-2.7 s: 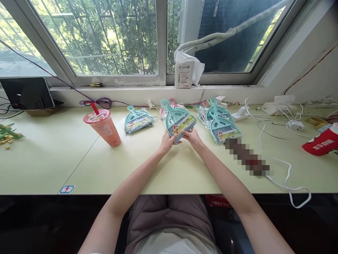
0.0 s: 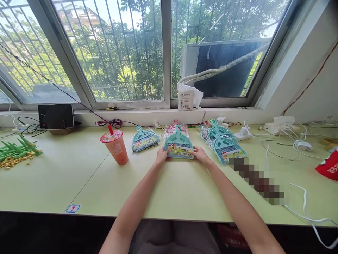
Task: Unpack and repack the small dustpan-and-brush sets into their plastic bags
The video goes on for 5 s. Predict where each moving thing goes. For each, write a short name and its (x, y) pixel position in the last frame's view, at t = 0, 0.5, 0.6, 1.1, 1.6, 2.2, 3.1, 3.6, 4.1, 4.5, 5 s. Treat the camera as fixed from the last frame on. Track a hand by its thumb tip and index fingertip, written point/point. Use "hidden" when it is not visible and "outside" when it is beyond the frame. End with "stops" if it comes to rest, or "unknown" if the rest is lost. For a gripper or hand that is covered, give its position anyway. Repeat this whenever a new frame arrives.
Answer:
bagged teal dustpan-and-brush set: (178, 143) (183, 141) (183, 141) (163, 143) (144, 136) (143, 134) (142, 133) (142, 135) (145, 134) (145, 134) (145, 137)
left hand: (171, 147)/(169, 148) (145, 146)/(143, 142) (141, 147)/(140, 145) (138, 145)/(135, 145) (134, 146)/(131, 143) (137, 144)/(131, 143) (137, 144)/(132, 141) (151, 138)/(154, 135) (140, 137)/(144, 135) (143, 136)/(147, 137) (161, 143)/(162, 145)
right hand: (187, 153)/(188, 148) (192, 149)/(192, 145) (191, 148)/(192, 144) (174, 146)/(173, 142) (158, 135)/(158, 132) (141, 142)/(136, 136) (144, 138)/(143, 132) unknown

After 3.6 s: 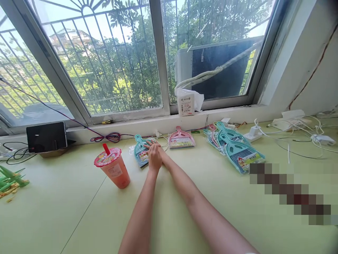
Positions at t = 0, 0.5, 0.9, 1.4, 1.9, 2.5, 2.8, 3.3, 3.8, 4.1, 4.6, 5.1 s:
pink dustpan: (181, 139) (181, 139) (181, 139) (182, 139) (189, 145) (192, 156) (185, 160) (184, 156) (186, 157) (187, 160) (194, 167) (207, 148)
pink brush with white bristles: (181, 138) (181, 138) (181, 138) (181, 137) (187, 143) (189, 153) (183, 157) (181, 154) (182, 155) (183, 158) (191, 164) (203, 145)
colorful paper label card: (182, 144) (182, 144) (182, 144) (183, 144) (191, 152) (200, 171) (193, 175) (196, 167) (200, 167) (201, 167) (210, 172) (218, 155)
clear plastic bag: (181, 139) (181, 139) (181, 139) (182, 139) (188, 145) (190, 155) (183, 159) (181, 154) (181, 154) (175, 149) (160, 156) (142, 146)
left hand: (154, 150)/(157, 146) (141, 149)/(145, 148) (144, 149)/(148, 149) (165, 154)/(167, 157) (156, 160)/(153, 151) (178, 153)/(179, 154) (175, 158)/(170, 155) (171, 156)/(171, 153) (166, 153)/(167, 152) (152, 152)/(154, 151) (162, 155)/(161, 155) (142, 153)/(139, 150)

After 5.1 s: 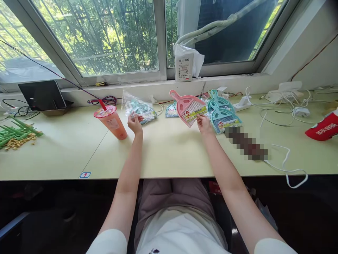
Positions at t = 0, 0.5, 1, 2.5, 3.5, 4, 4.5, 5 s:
pink dustpan: (189, 109) (183, 112) (164, 119) (157, 125) (161, 133) (174, 134) stops
pink brush with white bristles: (188, 108) (182, 110) (165, 120) (175, 124) (182, 133) (173, 131) stops
colorful paper label card: (195, 113) (189, 116) (186, 129) hidden hidden hidden hidden hidden
clear plastic bag: (135, 107) (136, 114) stops
left hand: (135, 114)/(132, 111) (145, 118)/(144, 117) (154, 116)/(155, 114) (151, 118)/(153, 121) (159, 126)/(160, 123) (170, 124)/(170, 119) (171, 124)/(172, 123) (170, 123)/(171, 122)
right hand: (196, 115)/(199, 115) (191, 116)/(193, 116) (187, 124)/(186, 118) (175, 116)/(177, 120) (182, 125)/(183, 124) (176, 122)/(178, 119) (175, 123)/(174, 123) (175, 122)/(174, 121)

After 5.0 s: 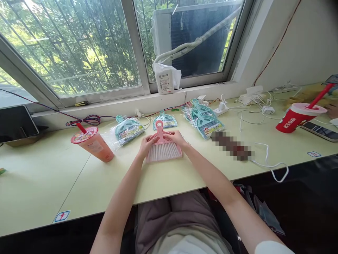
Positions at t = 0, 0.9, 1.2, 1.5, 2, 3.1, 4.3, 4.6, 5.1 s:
pink dustpan: (163, 148) (150, 132) (154, 133) (154, 133) (162, 133) (161, 130) (167, 128) (161, 130) (158, 127)
pink brush with white bristles: (162, 145) (150, 131) (154, 132) (154, 132) (161, 132) (160, 129) (166, 126) (160, 129) (157, 127)
colorful paper label card: hidden (176, 147) (176, 148) (172, 145) (170, 137) (168, 131) (173, 129) (168, 131) (165, 129)
clear plastic bag: (120, 135) (120, 135) (120, 135) (120, 135) (120, 135) (123, 132) (146, 127) (150, 129) (146, 126)
left hand: (158, 137)/(160, 135) (149, 134)/(146, 131) (151, 135)/(147, 131) (152, 135)/(148, 131) (163, 138)/(157, 133) (137, 132)/(141, 132) (131, 137)/(138, 137) (146, 134)/(143, 131) (140, 131)/(144, 127)
right hand: (163, 135)/(162, 134) (173, 143)/(170, 137) (171, 146)/(169, 139) (167, 144)/(167, 138) (170, 130)/(172, 129) (168, 134)/(169, 131) (174, 132)/(175, 130) (169, 135)/(170, 131) (166, 133)/(168, 129)

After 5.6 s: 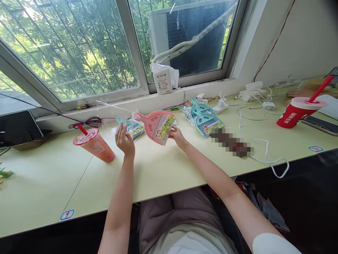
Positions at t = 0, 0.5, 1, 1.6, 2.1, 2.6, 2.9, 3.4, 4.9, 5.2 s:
clear plastic bag: (120, 119) (126, 127) (128, 130) (128, 131) (142, 128) (131, 131) (137, 127) (139, 123) (158, 121) (161, 123)
left hand: (126, 134)/(127, 125) (131, 139)/(132, 127) (133, 139)/(139, 130) (133, 140)/(135, 129) (142, 138)/(148, 127) (136, 138)/(140, 128) (141, 137)/(145, 126) (131, 132)/(115, 131) (159, 136)/(151, 126) (166, 139)/(155, 127)
right hand: (165, 131)/(167, 128) (165, 131)/(167, 127) (169, 129)/(171, 127) (166, 134)/(167, 131) (164, 133)/(166, 130) (165, 134)/(167, 131) (162, 134)/(165, 132) (162, 132)/(165, 131) (170, 127)/(172, 122) (173, 125)/(175, 123)

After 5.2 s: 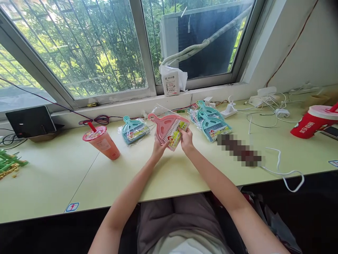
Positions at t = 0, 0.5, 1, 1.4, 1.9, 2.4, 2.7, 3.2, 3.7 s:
pink dustpan: (171, 129) (172, 130) (174, 131) (166, 128) (173, 123) (166, 126) (157, 128) (163, 134) (164, 134)
pink brush with white bristles: (169, 128) (170, 129) (173, 130) (165, 127) (172, 121) (165, 125) (156, 126) (163, 132) (164, 132)
colorful paper label card: (176, 134) (177, 135) (180, 137) (172, 130) (177, 126) (170, 129) (161, 128) (166, 135) (166, 137)
clear plastic bag: (167, 125) (170, 126) (174, 128) (165, 126) (173, 122) (166, 126) (157, 128) (163, 134) (164, 134)
left hand: (171, 140)/(161, 128) (173, 141)/(170, 134) (176, 144)/(171, 133) (170, 139)/(166, 132) (170, 145)/(175, 145) (164, 139)/(163, 133) (152, 137)/(153, 133) (157, 144)/(157, 142) (158, 145)/(159, 142)
right hand: (179, 127)/(182, 126) (181, 129)/(183, 127) (184, 125)/(185, 127) (171, 132)/(174, 128) (177, 130)/(180, 126) (170, 130)/(172, 130) (174, 134)/(167, 130) (174, 132)/(175, 133) (175, 137)/(175, 131)

